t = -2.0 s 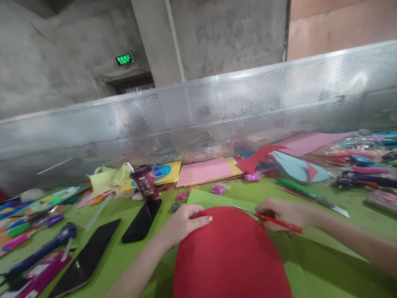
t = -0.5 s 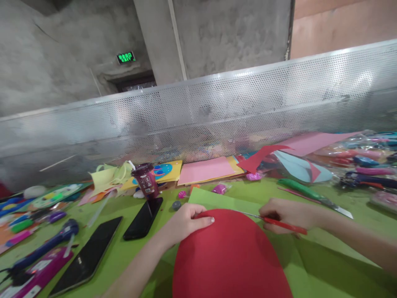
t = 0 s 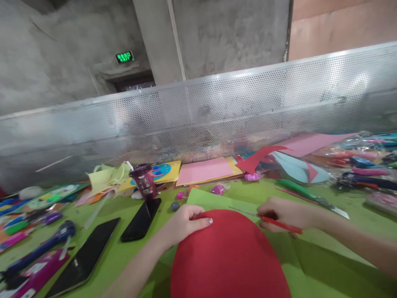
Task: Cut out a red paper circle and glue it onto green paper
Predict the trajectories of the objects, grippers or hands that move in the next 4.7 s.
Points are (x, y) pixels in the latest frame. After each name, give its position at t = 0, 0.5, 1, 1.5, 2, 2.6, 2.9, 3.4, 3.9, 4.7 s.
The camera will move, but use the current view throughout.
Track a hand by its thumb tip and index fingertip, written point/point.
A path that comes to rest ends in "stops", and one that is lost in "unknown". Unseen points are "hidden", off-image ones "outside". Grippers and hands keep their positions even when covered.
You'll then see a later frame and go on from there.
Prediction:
red paper circle: (228, 260) (225, 248) (215, 219) (216, 204) (214, 188) (223, 190) (237, 219) (218, 201) stops
red-handled scissors: (267, 219) (269, 210) (266, 188) (270, 186) (268, 184) (269, 187) (270, 182) (266, 187) (262, 190) (263, 191)
left hand: (212, 220)/(210, 227) (204, 207)/(206, 211) (195, 194)/(198, 190) (195, 196)/(198, 189) (195, 197)/(194, 187) (205, 202)/(203, 192) (209, 209)/(213, 210) (196, 194)/(199, 191) stops
right hand: (267, 222)/(277, 223) (263, 214)/(275, 215) (258, 192)/(268, 197) (261, 187)/(269, 191) (259, 184)/(264, 191) (253, 188)/(257, 190) (258, 186)/(261, 189) (259, 193)/(264, 196) (257, 198)/(260, 202) (257, 198)/(259, 203)

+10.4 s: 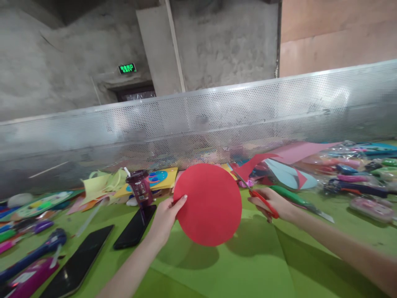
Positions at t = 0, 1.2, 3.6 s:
red paper circle: hidden (195, 245) (196, 283)
red-handled scissors: (256, 195) (272, 202) (273, 199)
light green paper sheet: (230, 262) (230, 262) (254, 273)
right hand: (247, 199)/(257, 204) (273, 205)/(281, 204) (249, 241)/(232, 215)

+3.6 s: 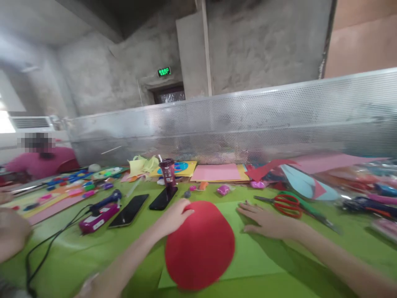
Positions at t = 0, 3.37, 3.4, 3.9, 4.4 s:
red paper circle: (200, 243) (222, 238) stops
dark blue hot glue gun: (105, 201) hidden hidden hidden (279, 232)
light green paper sheet: (242, 244) (245, 207) stops
left hand: (194, 208)/(193, 212) (197, 230)/(207, 213) (198, 228)/(207, 212) (193, 231)/(201, 212) (191, 233)/(198, 210)

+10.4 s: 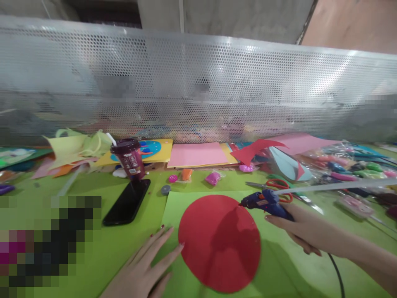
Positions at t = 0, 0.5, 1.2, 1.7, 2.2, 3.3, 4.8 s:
dark blue hot glue gun: (267, 204) (243, 191) (223, 191) (210, 195) (203, 206) hidden (211, 233)
right hand: (268, 216)/(275, 221) (242, 202)/(250, 205) (223, 201)/(228, 203) (210, 205)/(216, 206) (204, 217)/(208, 209) unknown

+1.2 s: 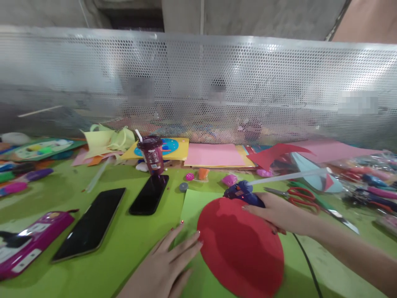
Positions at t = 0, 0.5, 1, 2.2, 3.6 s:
dark blue hot glue gun: (243, 195) (230, 198) (223, 208) hidden (232, 236)
right hand: (244, 205)/(248, 208) (231, 208)/(235, 209) (225, 219)/(227, 211) unknown

